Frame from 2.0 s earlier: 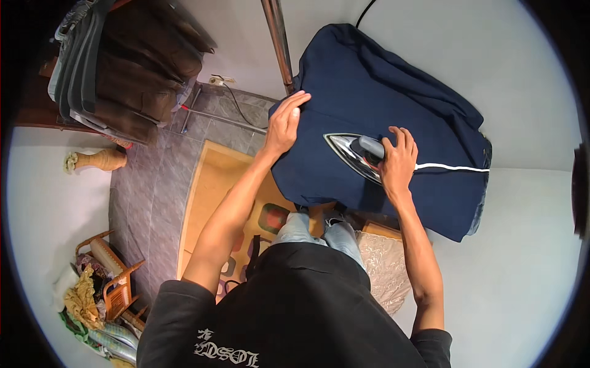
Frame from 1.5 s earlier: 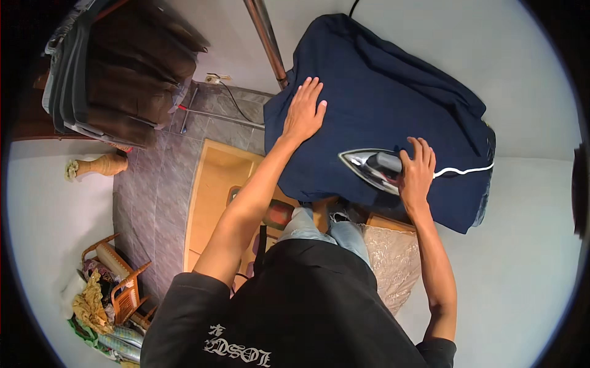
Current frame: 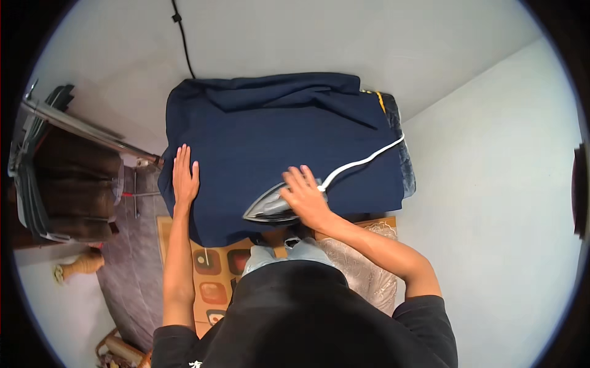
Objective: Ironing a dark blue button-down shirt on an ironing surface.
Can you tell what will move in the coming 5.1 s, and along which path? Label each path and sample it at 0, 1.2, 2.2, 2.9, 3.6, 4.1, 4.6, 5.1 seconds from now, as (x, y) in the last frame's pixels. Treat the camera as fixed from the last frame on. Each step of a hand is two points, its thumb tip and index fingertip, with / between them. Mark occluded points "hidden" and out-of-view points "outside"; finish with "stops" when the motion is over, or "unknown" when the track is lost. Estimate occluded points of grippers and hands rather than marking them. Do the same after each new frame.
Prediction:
steam iron with white cord: (278, 203) (411, 146) (388, 117) (395, 104) (396, 109) stops
left hand: (194, 161)/(188, 146) (195, 164)/(189, 148) (197, 167)/(190, 150) (196, 166)/(189, 150) (212, 98)/(213, 81) (203, 134)/(204, 123) (204, 143)/(195, 146) (186, 120)/(185, 134)
right hand: (292, 197)/(287, 189) (424, 151)/(427, 144) (387, 120)/(392, 120) (383, 110)/(403, 98) (350, 78)/(352, 75) (348, 198)/(350, 194) (359, 178)/(362, 178) (371, 179)/(381, 177)

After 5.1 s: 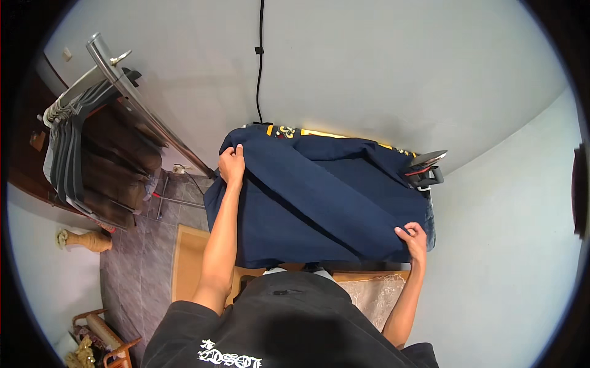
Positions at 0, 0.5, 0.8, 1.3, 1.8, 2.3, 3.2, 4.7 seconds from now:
steam iron with white cord: (424, 170) (424, 170) (424, 170) (424, 170) (423, 166) (434, 157) (318, 190) (280, 181)
dark blue long-sleeved shirt: (318, 200) (318, 198) (316, 204) (316, 204) (316, 204) (316, 204) (316, 204) (308, 214)
left hand: (240, 145)/(236, 158) (307, 175)/(303, 163) (312, 190)/(307, 166) (293, 189)/(290, 167) (288, 190)/(286, 169) (291, 189)/(290, 169) (267, 177)/(268, 157) (242, 167)/(243, 158)
right hand: (396, 229)/(404, 228) (349, 228)/(364, 212) (345, 227)/(372, 204) (417, 173)/(444, 185) (421, 174)/(440, 178) (438, 171)/(446, 154) (333, 192)/(338, 175) (295, 178)/(297, 169)

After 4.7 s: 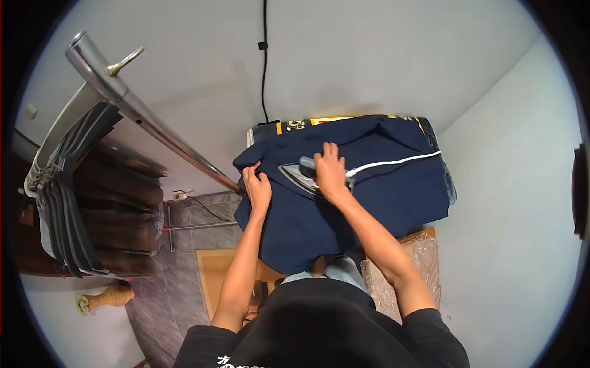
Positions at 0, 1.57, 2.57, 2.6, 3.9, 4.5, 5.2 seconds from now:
steam iron with white cord: (310, 176) (353, 192) (345, 170) (348, 171) (335, 194) (358, 211) (399, 218)
dark blue long-sleeved shirt: (332, 201) (334, 186) stops
right hand: (318, 168)/(319, 160) (359, 189)/(359, 163) (351, 173)/(354, 153) (352, 174)/(355, 152) (343, 192)/(331, 164) (362, 210)/(356, 185) (401, 222)/(405, 201)

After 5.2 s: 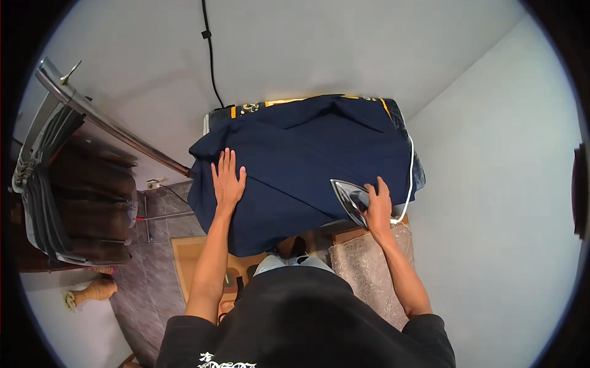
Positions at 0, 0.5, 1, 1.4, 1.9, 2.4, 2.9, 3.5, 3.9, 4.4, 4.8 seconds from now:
steam iron with white cord: (356, 201) (295, 174) (361, 188) (313, 167) (247, 149) (250, 157) (314, 206) (312, 192) (363, 181) (300, 168) (363, 193)
left hand: (241, 169)/(231, 150) (239, 167)/(230, 149) (241, 168)/(232, 150) (243, 170)/(232, 152) (236, 169)/(223, 152) (232, 168)/(221, 151) (232, 170)/(221, 154) (258, 161)/(255, 143) stops
right hand: (363, 206)/(366, 184) (303, 167)/(301, 153) (363, 190)/(373, 172) (327, 169)/(330, 146) (267, 141)/(257, 125) (268, 153)/(260, 136) (336, 212)/(334, 193) (312, 194)/(309, 179) (362, 187)/(369, 171) (310, 175)/(313, 155) (370, 199)/(382, 186)

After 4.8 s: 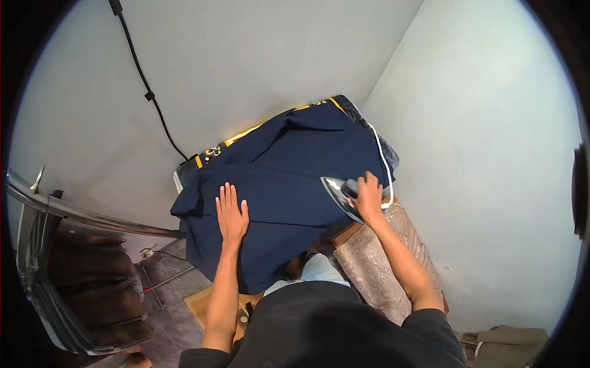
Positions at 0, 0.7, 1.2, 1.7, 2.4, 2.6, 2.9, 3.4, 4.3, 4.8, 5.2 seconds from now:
steam iron with white cord: (347, 196) (360, 105) (338, 102) (337, 105) (337, 99) stops
dark blue long-sleeved shirt: (281, 191) (281, 191) (281, 191) (281, 191) (281, 191) (281, 191) (279, 193) (275, 192) (275, 192) (274, 206) (273, 199)
right hand: (354, 196)/(361, 181) (372, 112)/(378, 90) (344, 110)/(349, 99) (341, 111)/(347, 99) (332, 234)/(333, 215) (334, 231)/(332, 216) (348, 216)/(342, 210) (302, 94)/(300, 88) (293, 133)/(290, 126) (302, 246)/(300, 243) (294, 271)/(291, 269)

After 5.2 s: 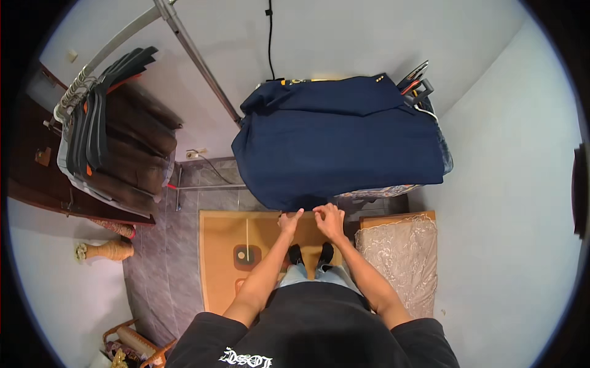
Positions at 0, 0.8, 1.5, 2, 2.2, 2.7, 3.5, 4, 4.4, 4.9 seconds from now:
dark blue long-sleeved shirt: (332, 143) (336, 144) (340, 144) (361, 137) (347, 131) (331, 134) (340, 133) (341, 143) (352, 135) (352, 136)
left hand: (302, 209)/(288, 210) (305, 215)/(308, 217) (301, 212)/(297, 218) (289, 170)/(282, 178) (295, 140)/(287, 147) (289, 152)/(281, 150) (282, 161)/(273, 151) (373, 102)/(368, 99) (373, 83)/(369, 81) (349, 104)/(338, 104)
right hand: (317, 213)/(315, 210) (300, 250)/(322, 226) (389, 258)/(389, 252) (451, 155)/(464, 152) (411, 90)/(417, 83) (393, 104)/(394, 98) (402, 99)/(404, 102) (404, 124)/(405, 124) (406, 105)/(410, 105) (380, 130)/(382, 134)

